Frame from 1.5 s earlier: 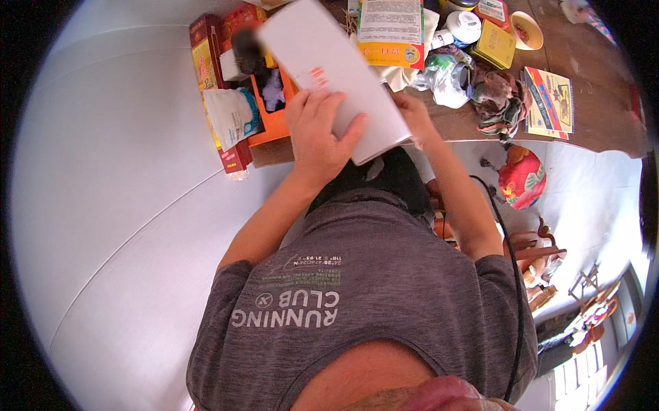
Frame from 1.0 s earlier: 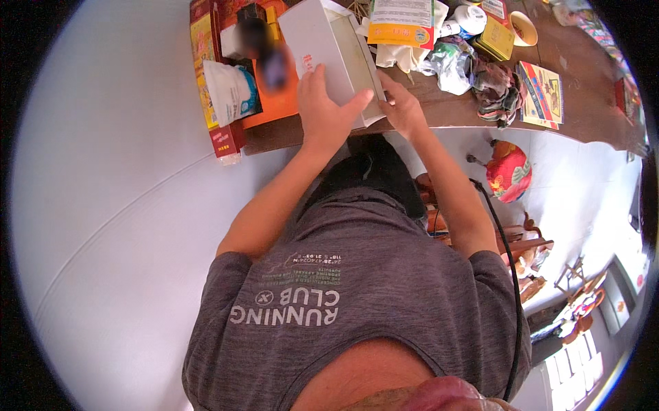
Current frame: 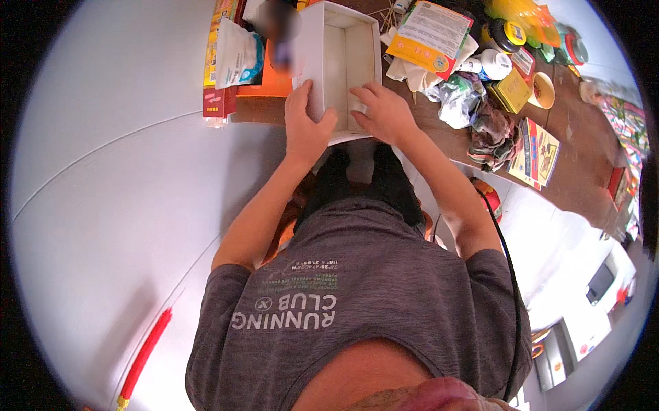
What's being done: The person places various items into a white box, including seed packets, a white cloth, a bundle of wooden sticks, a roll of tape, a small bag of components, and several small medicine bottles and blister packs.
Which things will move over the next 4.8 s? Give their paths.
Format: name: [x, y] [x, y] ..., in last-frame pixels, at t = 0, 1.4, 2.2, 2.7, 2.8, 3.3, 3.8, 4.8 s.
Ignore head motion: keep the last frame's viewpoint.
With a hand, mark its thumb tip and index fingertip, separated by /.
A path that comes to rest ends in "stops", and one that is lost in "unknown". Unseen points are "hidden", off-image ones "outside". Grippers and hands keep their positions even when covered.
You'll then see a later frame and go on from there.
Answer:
white cardboard box: [340, 72] [348, 90] [349, 132] stops
cabbage seed packet: [430, 37] [430, 37] [383, 45] [351, 53] [358, 59] [338, 62] [352, 53] [495, 86]
left hand: [330, 109]/[307, 83] [311, 119]/[294, 104] [382, 85]/[371, 60] [314, 74]/[317, 64] [321, 79]/[325, 70] [299, 89]/[301, 83] [356, 81]/[356, 63] [462, 127]/[472, 113]
right hand: [358, 112]/[357, 95] [460, 69]/[456, 72] [400, 88]/[395, 83] [376, 73]/[371, 68] [373, 72]/[370, 61] [379, 79]/[377, 68] [378, 106]/[378, 91] [490, 164]/[495, 153]

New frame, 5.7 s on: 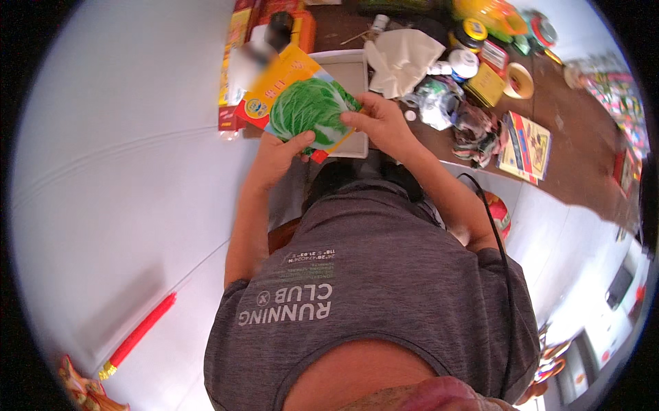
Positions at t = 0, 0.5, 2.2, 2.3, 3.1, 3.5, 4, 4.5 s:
cabbage seed packet: [301, 103] [198, 100] hidden hidden hidden hidden hidden hidden
white cloth: [402, 62] [402, 62] [428, 34] [430, 30] [369, 49] [373, 40] [342, 72] [322, 88]
left hand: [312, 132]/[310, 117] [216, 106]/[217, 104] [228, 92]/[207, 86] [236, 87]/[213, 80] [310, 40]/[327, 50] [306, 47]/[307, 46] [268, 64]/[287, 60] [250, 85]/[267, 84]
right hand: [347, 115]/[345, 108] [322, 108]/[322, 106] [459, 23]/[457, 20] [463, 19]/[460, 14] [432, 40]/[433, 33] [409, 0]/outside [296, 112]/[293, 85] [387, 72]/[403, 63]

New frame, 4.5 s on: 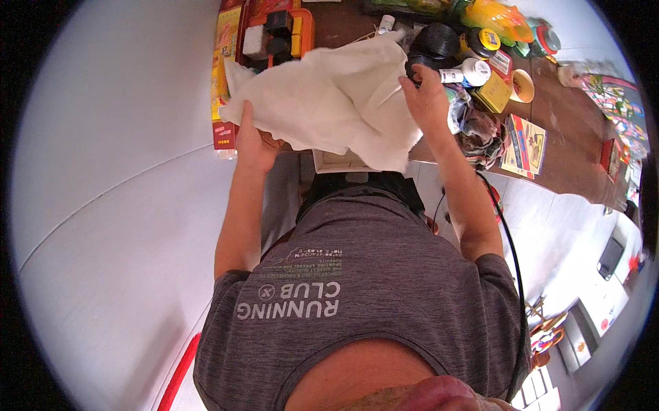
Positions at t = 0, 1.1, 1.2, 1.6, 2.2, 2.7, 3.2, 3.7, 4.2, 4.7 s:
white cloth: [335, 103] [351, 80] [358, 80] [368, 58] [359, 103] [358, 104] [358, 106] [359, 102] [315, 78] [312, 119]
left hand: [249, 101]/[265, 97] [271, 107]/[273, 115] [271, 100]/[269, 115] [224, 55]/[241, 53] [278, 133]/[273, 129] [277, 134]/[273, 131] [270, 134]/[273, 131] [366, 151]/[352, 114] [266, 118]/[272, 104] [239, 117]/[250, 107]
right hand: [398, 82]/[412, 70] [484, 62]/[474, 57] [492, 66]/[481, 60] [512, 55]/[502, 51] [437, 120]/[439, 118] [427, 129]/[424, 119] [431, 122]/[432, 115] [429, 111]/[441, 91] [349, 103]/[362, 67] [345, 111]/[348, 70]

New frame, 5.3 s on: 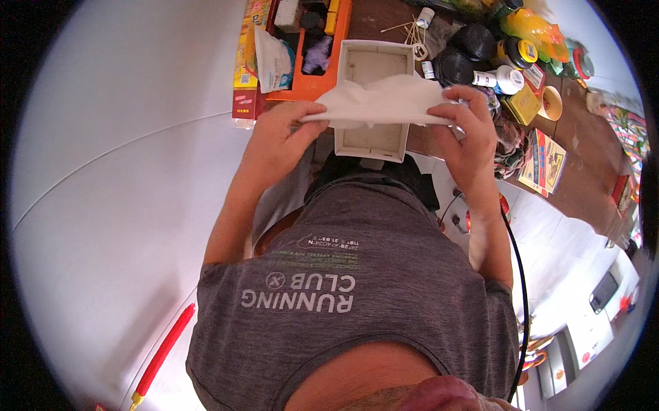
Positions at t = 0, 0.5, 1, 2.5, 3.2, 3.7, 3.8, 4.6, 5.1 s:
white cloth: [381, 102] [388, 72] [378, 111] [395, 51] [371, 84] [378, 89] [374, 88] [386, 76] [380, 96]
left hand: [321, 123]/[321, 107] [321, 123]/[329, 113] [340, 141]/[348, 138] [336, 138]/[343, 112] [389, 134]/[396, 115] [359, 55]/[340, 43] [358, 48]/[342, 42] [356, 42]/[362, 32] [338, 36]/[349, 28]
right hand: [437, 119]/[436, 107] [451, 126]/[446, 115] [420, 144]/[412, 127] [473, 10]/outside [420, 51]/[434, 43] [418, 50]/[420, 48] [419, 52]/[419, 47] [429, 42]/[423, 32] [438, 57]/[426, 45]

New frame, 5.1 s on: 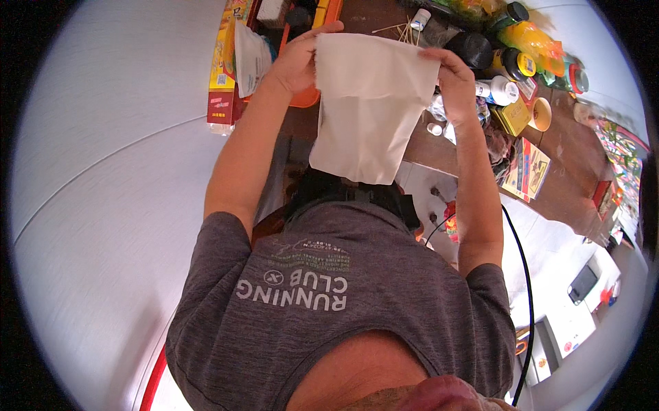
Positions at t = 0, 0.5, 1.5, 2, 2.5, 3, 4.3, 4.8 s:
white cloth: [369, 103] [366, 102] [368, 104] [365, 102] [364, 107] [362, 101] [365, 119] [366, 121]
left hand: [328, 34]/[341, 27] [332, 38]/[345, 31] [335, 40]/[345, 35] [331, 39]/[339, 32] [325, 43]/[334, 32] [339, 51]/[334, 47] [365, 88]/[372, 68] [349, 124]/[356, 87]
right hand: [435, 65]/[424, 52] [409, 62]/[406, 57] [414, 54]/[428, 57] [406, 69]/[410, 67] [399, 66]/[409, 60] [395, 63]/[407, 64] [396, 69]/[397, 62] [375, 76]/[377, 70]

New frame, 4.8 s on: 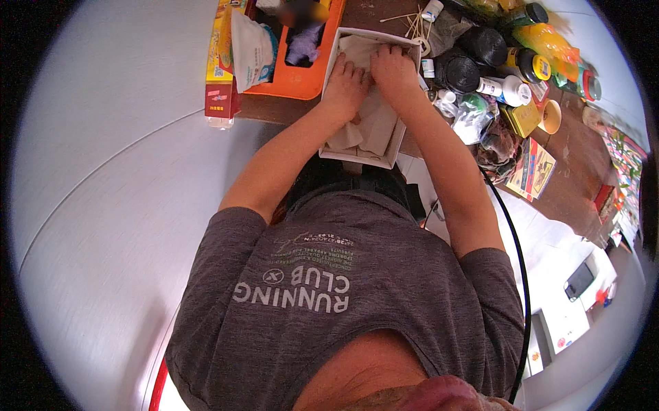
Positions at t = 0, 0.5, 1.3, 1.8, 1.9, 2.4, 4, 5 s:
white cloth: [371, 113] [368, 91] [372, 83] stops
black round jar: [457, 72] [457, 72] [457, 72] [454, 68] [457, 66] [455, 68] [447, 83] [447, 83]
bundle of wooden sticks: [415, 23] [415, 23] [415, 23] [415, 23] [415, 23] [415, 23] [405, 16] [384, 2]
left hand: [353, 115]/[362, 77] [357, 135]/[369, 109] [381, 134]/[376, 115] [386, 135]/[381, 118] [386, 134]/[380, 117] [386, 130]/[381, 114] [388, 113]/[383, 100] [389, 108]/[383, 94]
right hand: [382, 66]/[384, 60] [386, 76]/[388, 69] [441, 82]/[459, 47] [455, 80]/[462, 47] [459, 79]/[471, 46] [451, 77]/[457, 55] [417, 28]/[421, 25] [397, 11]/[400, 7]

